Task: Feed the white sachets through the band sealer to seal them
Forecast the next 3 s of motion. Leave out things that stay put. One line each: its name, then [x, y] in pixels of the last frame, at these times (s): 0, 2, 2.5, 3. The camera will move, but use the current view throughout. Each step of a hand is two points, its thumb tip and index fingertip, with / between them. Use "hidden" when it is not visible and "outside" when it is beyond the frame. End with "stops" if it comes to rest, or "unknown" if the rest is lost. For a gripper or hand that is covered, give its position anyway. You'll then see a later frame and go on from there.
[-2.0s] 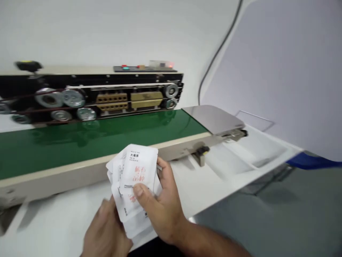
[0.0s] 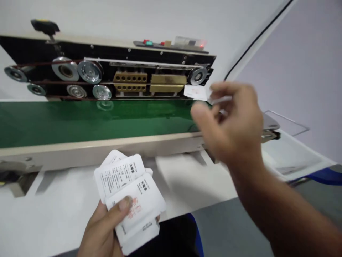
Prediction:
white sachet: hidden [217, 90] [195, 85] [195, 85]
right hand: [192, 111]/[206, 90] [215, 87]/[215, 89] [193, 117]/[203, 101] [144, 201]/[148, 176]

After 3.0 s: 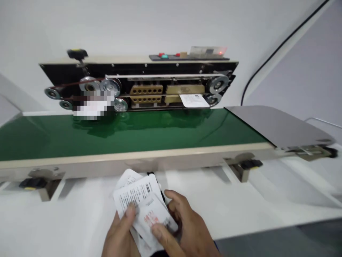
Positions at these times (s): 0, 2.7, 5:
stack of white sachets: [142, 211] [144, 220] [140, 219]
white sachet: [155, 218] [213, 105] [213, 105]
left hand: [133, 198]/[135, 188] [140, 203]/[132, 190] [153, 215]/[130, 189]
right hand: [159, 224]/[162, 193] [219, 116]/[248, 90] [221, 102]/[234, 92]

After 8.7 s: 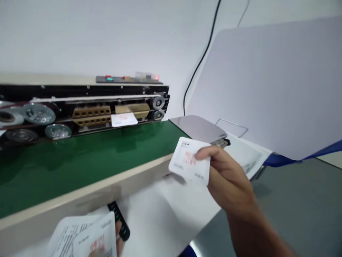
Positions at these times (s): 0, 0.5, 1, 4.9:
white sachet: [190, 160] [179, 113] [154, 116] hidden
white sachet: hidden hidden [107, 254] [121, 123]
right hand: [198, 162]/[198, 158] [179, 117]/[182, 106] [161, 117]/[171, 103] [191, 112]/[193, 107]

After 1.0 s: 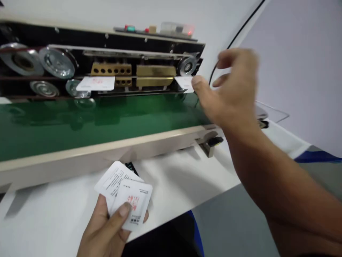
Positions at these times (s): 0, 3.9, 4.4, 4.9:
white sachet: [132, 203] [146, 88] stops
white sachet: hidden [242, 74] [211, 83] [187, 80]
right hand: [194, 84]/[212, 65] [241, 77]/[246, 70] [213, 75]/[213, 75] [194, 81]/[207, 66]

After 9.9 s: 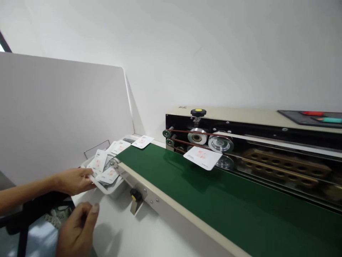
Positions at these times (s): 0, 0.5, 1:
right hand: [67, 216]/[72, 216] [98, 233]/[99, 239] [95, 237]/[96, 248]

